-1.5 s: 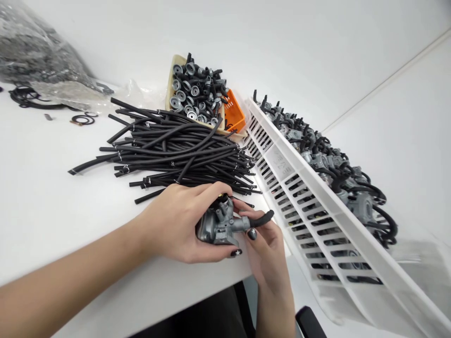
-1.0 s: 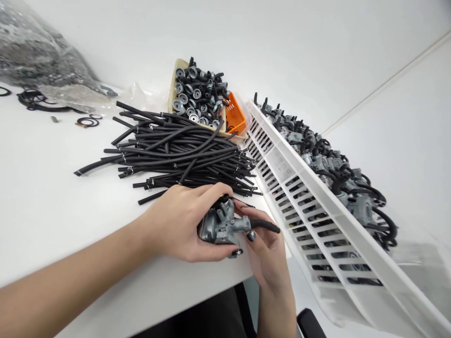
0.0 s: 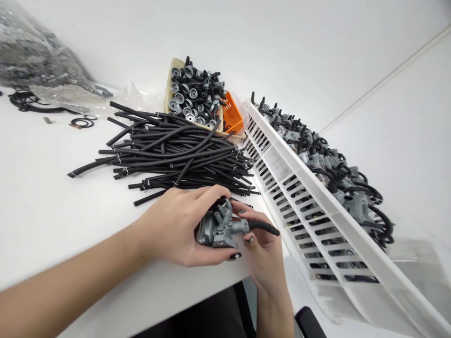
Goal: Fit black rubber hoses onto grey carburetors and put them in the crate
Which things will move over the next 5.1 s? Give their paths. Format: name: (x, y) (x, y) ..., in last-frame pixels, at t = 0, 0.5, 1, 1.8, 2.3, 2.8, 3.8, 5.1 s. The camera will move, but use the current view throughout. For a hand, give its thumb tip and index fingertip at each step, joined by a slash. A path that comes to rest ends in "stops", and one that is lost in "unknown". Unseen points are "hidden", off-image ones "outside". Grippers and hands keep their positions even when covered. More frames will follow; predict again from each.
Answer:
grey carburetor: (218, 227) (218, 227) (218, 230) (216, 206) (201, 183) (196, 181) (212, 229) (194, 217)
left hand: (232, 245)/(231, 201) (229, 237)/(231, 208) (228, 240)/(231, 209) (225, 200)/(215, 178) (206, 170)/(185, 156) (199, 165)/(181, 155) (209, 188)/(234, 187) (195, 170)/(209, 189)
right hand: (244, 232)/(241, 216) (257, 226)/(248, 216) (252, 228)/(252, 217) (261, 223)/(254, 207) (257, 216)/(247, 210) (232, 226)/(240, 196) (190, 268)/(224, 195) (246, 143)/(239, 141)

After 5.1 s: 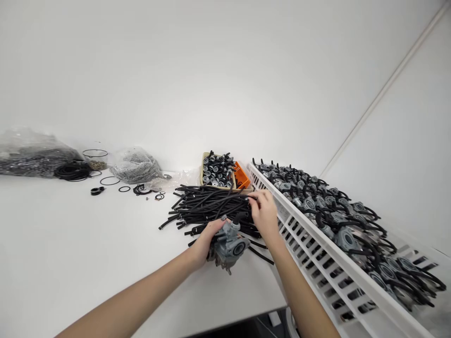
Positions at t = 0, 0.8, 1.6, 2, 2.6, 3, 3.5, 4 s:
grey carburetor: (228, 245) (223, 231) (225, 235) (225, 238) (222, 232) (223, 232) (229, 238) (234, 245)
long black rubber hose: (224, 197) (297, 263) (317, 286) (280, 304) (278, 303) (288, 288) (275, 246) (273, 239)
left hand: (227, 218)/(234, 229) (214, 210)/(219, 217) (217, 215)/(224, 224) (216, 220)/(219, 231) (214, 215)/(219, 221) (215, 214)/(218, 221) (223, 219)/(225, 228) (228, 223)/(232, 233)
right hand: (252, 198)/(248, 198) (258, 252)/(260, 257) (243, 258)/(244, 275) (238, 257)/(231, 268) (238, 262)/(235, 264) (247, 255)/(240, 257) (251, 252)/(251, 253) (249, 257)/(255, 261)

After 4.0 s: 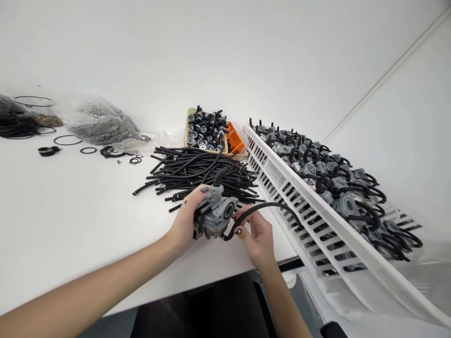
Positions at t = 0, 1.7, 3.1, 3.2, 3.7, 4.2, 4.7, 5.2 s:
grey carburetor: (215, 212) (220, 222) (220, 214) (215, 204) (207, 193) (212, 199) (214, 201) (219, 206)
long black rubber hose: (262, 206) (225, 248) (211, 220) (213, 219) (216, 212) (223, 212) (223, 214) (225, 219)
left hand: (209, 188)/(214, 199) (209, 186)/(213, 205) (221, 197)/(226, 194) (219, 193)/(219, 186) (215, 189)/(204, 182) (220, 192)/(210, 187) (221, 193)/(211, 189) (226, 199)/(217, 194)
right hand: (234, 224)/(240, 227) (229, 242)/(233, 195) (237, 223)/(244, 192) (240, 216)/(244, 196) (220, 233)/(218, 223) (234, 223)/(230, 224) (231, 223)/(231, 221) (223, 229)/(237, 192)

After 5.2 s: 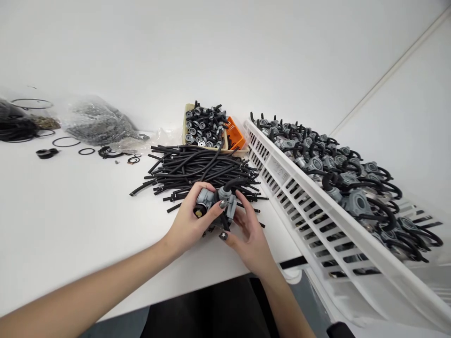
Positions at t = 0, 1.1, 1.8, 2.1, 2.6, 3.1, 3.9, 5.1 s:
grey carburetor: (218, 207) (220, 209) (220, 211) (218, 212) (212, 214) (212, 222) (211, 216) outside
long black rubber hose: (224, 221) (223, 224) (225, 228) (231, 228) (217, 237) (211, 247) (218, 236) outside
left hand: (224, 200)/(215, 194) (226, 205)/(221, 197) (226, 204)/(222, 196) (220, 198)/(220, 188) (206, 179)/(226, 189) (206, 180)/(228, 200) (202, 178)/(223, 188) unknown
right hand: (222, 231)/(237, 192) (223, 229)/(235, 198) (228, 224)/(235, 197) (241, 211)/(239, 197) (251, 208)/(244, 202) (230, 182)/(224, 172) (208, 242)/(238, 191) outside

